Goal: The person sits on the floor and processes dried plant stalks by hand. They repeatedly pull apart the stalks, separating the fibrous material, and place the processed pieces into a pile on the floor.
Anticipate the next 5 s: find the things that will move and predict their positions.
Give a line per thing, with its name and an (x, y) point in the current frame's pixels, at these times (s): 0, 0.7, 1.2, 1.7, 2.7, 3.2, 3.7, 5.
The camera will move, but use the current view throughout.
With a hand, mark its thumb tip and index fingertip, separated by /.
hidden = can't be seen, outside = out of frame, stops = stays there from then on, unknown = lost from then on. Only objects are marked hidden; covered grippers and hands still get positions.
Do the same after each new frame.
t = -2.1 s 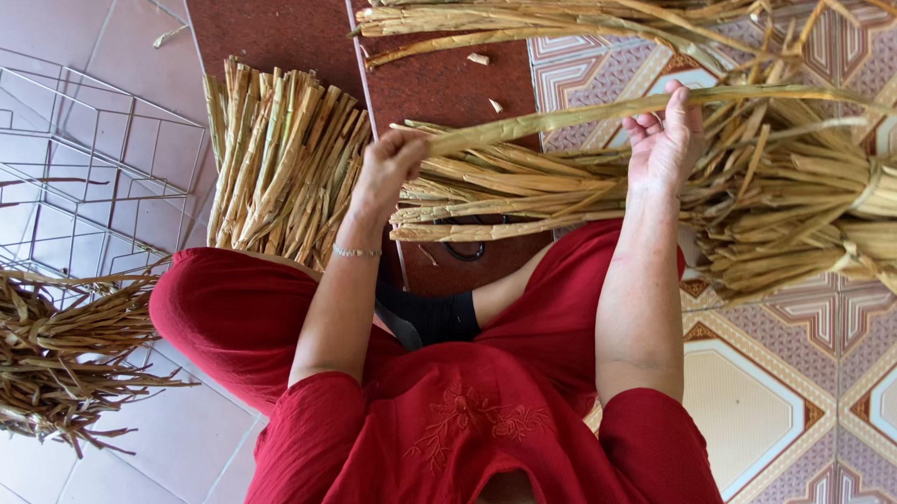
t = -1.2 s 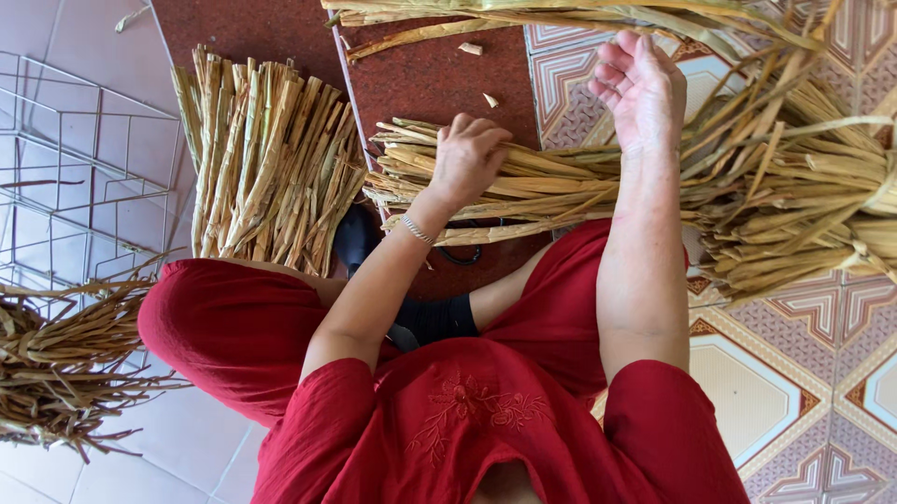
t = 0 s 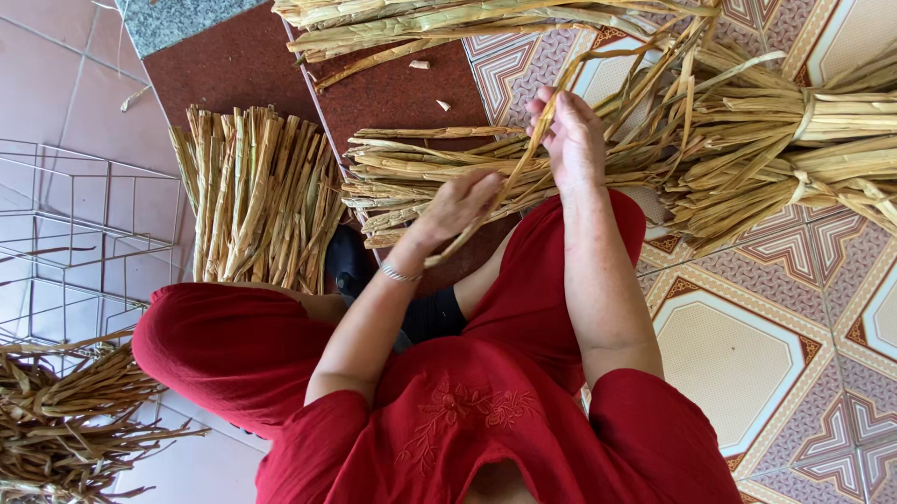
long dried stalk: (542, 123) (561, 141) (557, 160) (558, 160) (506, 54) (496, 28) (490, 35) (490, 35)
orange-brown dried stalk: hidden hidden hidden hidden hidden hidden (528, 143) (557, 126)
left hand: (496, 184)/(504, 184) (526, 199)/(523, 222) (501, 237)/(501, 260) (449, 292)/(454, 312) (283, 91)/(276, 86) (322, 75)/(313, 70) (479, 140)/(477, 128) (522, 176)/(525, 201)
right hand: (560, 95)/(548, 93) (589, 90)/(571, 99) (606, 91)/(598, 102) unknown

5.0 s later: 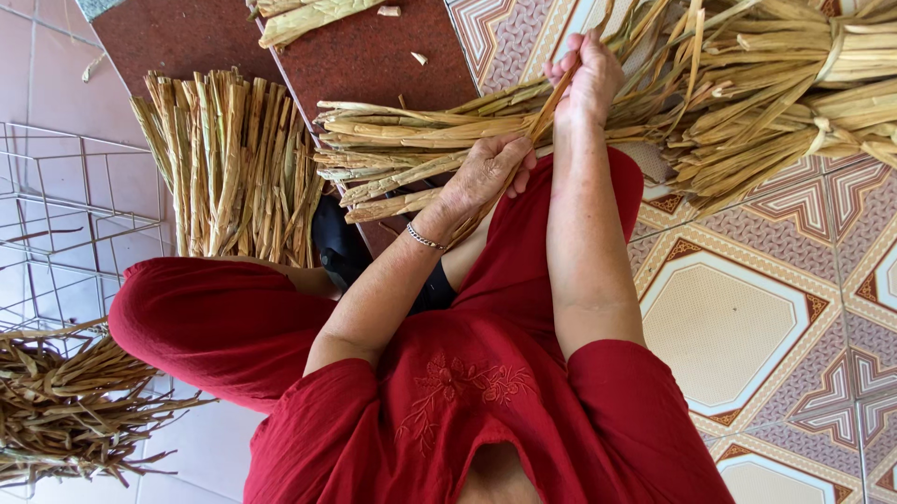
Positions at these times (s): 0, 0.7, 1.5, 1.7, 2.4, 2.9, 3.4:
orange-brown dried stalk: (565, 81) (561, 116) (510, 14) outside hidden hidden hidden
left hand: (525, 139)/(529, 168) (467, 239)/(471, 263) (304, 49)/(300, 48) (283, 18)/(256, 4) (345, 46)/outside (465, 108)/(470, 92) (421, 86)/(419, 66)
right hand: (594, 31)/(573, 41) (642, 19)/(621, 40) outside outside outside outside/(591, 7) (534, 24)/(522, 65)

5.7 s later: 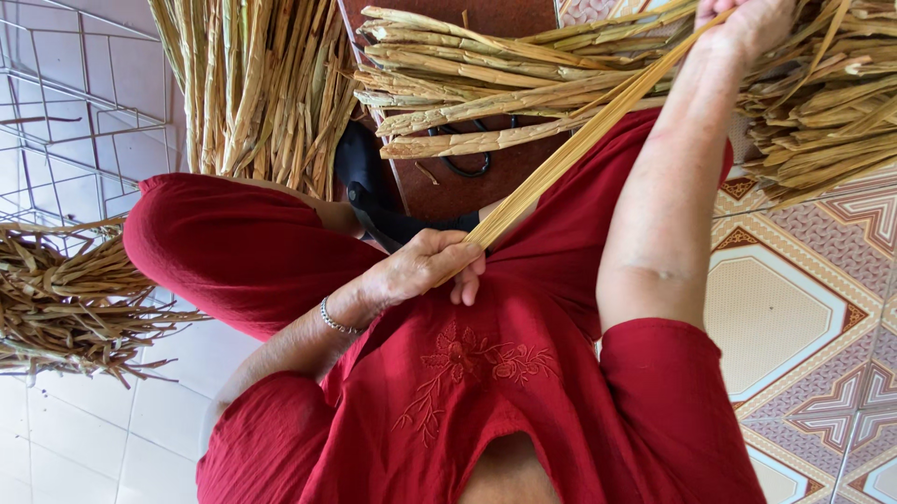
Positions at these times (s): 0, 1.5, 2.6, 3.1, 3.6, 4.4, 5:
thin olive dried stalk: hidden hidden outside outside outside (643, 27) (613, 57)
left hand: (474, 245)/(477, 271) outside (555, 27)/(560, 0) outside (615, 44)/(603, 77) (525, 161)/(529, 185) (491, 195)/(506, 204)

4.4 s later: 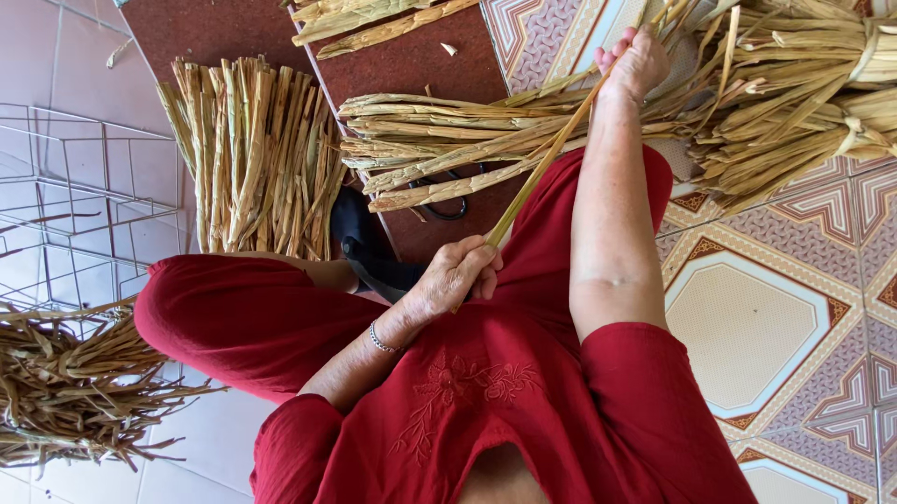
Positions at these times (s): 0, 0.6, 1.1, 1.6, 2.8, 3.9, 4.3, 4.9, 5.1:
thin olive dried stalk: (577, 115) (557, 140) (551, 110) outside hidden hidden hidden hidden hidden
tied bundle of dried stalks: (841, 91) (841, 91) (841, 91) (841, 91) (859, 405) (810, 332) stops
thin brownish dried stalk: hidden hidden hidden hidden hidden (589, 44) (590, 60) (566, 109) (567, 123)
left hand: (487, 247)/(494, 267) (460, 281)/(476, 286) (357, 254)/(358, 244) outside (440, 103)/(442, 99) (530, 133)/(539, 135) (576, 101)/(575, 108) (476, 225)/(478, 233) (444, 265)/(449, 280)
right hand: (650, 22)/(628, 31) (642, 28)/(633, 31) outside outside outside (601, 11)/(588, 10) (607, 19)/(604, 26) (634, 20)/(634, 9) (652, 26)/(652, 14)

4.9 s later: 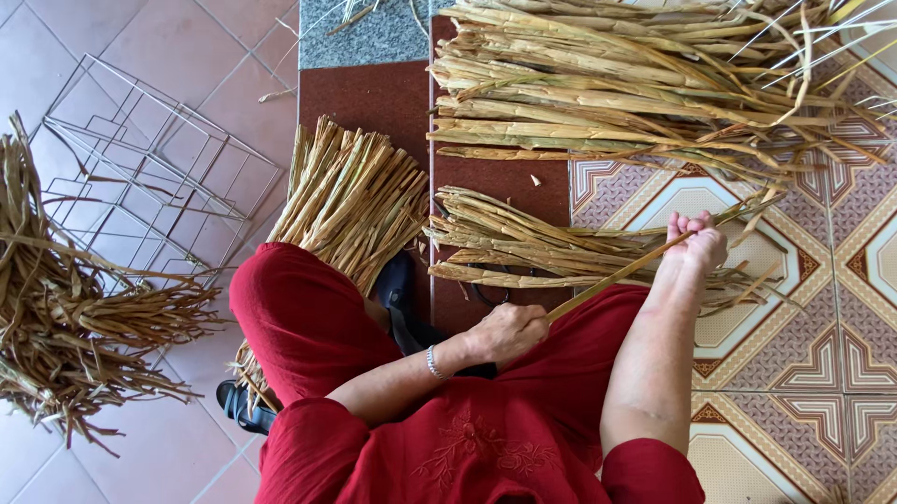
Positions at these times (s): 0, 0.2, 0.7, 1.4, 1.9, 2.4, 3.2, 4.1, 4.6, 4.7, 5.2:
thin brownish dried stalk: (638, 263) (635, 274) (613, 186) hidden hidden hidden hidden hidden hidden hidden hidden
thin yellowish dried stalk: hidden hidden hidden hidden (598, 199) (627, 179) (644, 201) (645, 242) (645, 243) (648, 242) (627, 123)
left hand: (541, 325)/(539, 332) (502, 347)/(500, 362) (456, 198)/(454, 202) (540, 187)/(543, 185) (569, 185)/(569, 187) (549, 221)/(546, 217) (619, 222)/(617, 241) (561, 289)/(557, 308) (526, 308)/(537, 321) (519, 306)/(534, 310) (477, 110)/(476, 93)
right hand: (704, 220)/(706, 213) (715, 229)/(718, 221) (742, 171)/(740, 177) (735, 171)/(726, 167) (704, 182)/(680, 193) (670, 168)/(649, 162) (671, 175)/(653, 178) (726, 188)/(718, 202) (738, 191)/(727, 209) (747, 190)/(731, 204) (748, 142)/(748, 141)

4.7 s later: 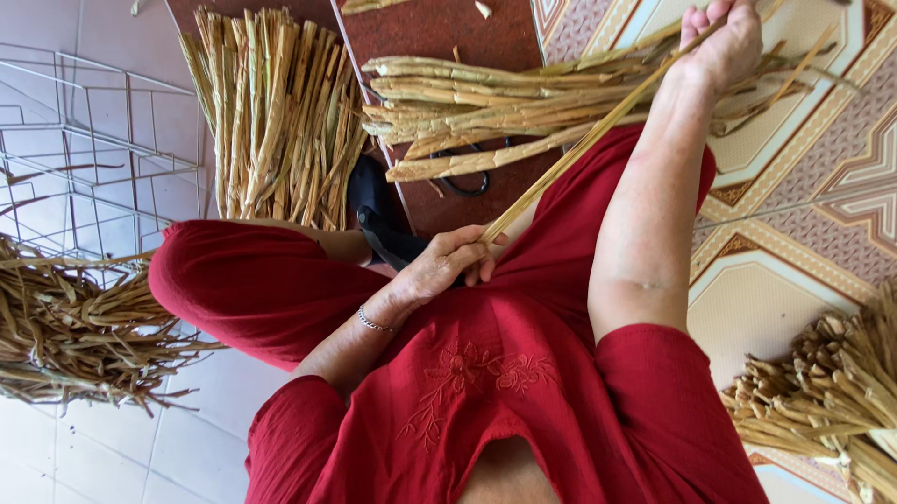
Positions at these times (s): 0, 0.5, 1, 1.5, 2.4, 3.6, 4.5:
thin yellowish dried stalk: (624, 106) outside hidden hidden hidden hidden hidden
long dried stalk: hidden hidden hidden (555, 70) (553, 74) (637, 123) (621, 172)
left hand: (482, 243)/(502, 240) outside (466, 55)/(473, 54) (484, 77)/(484, 71) (509, 97)/(512, 91) (627, 147)/(622, 169) (570, 243)/(577, 257)
right hand: outside/(730, 10) outside outside (649, 13)/(624, 49) (598, 48)/(583, 75) (687, 41)/(674, 50) (695, 64)/(693, 60)

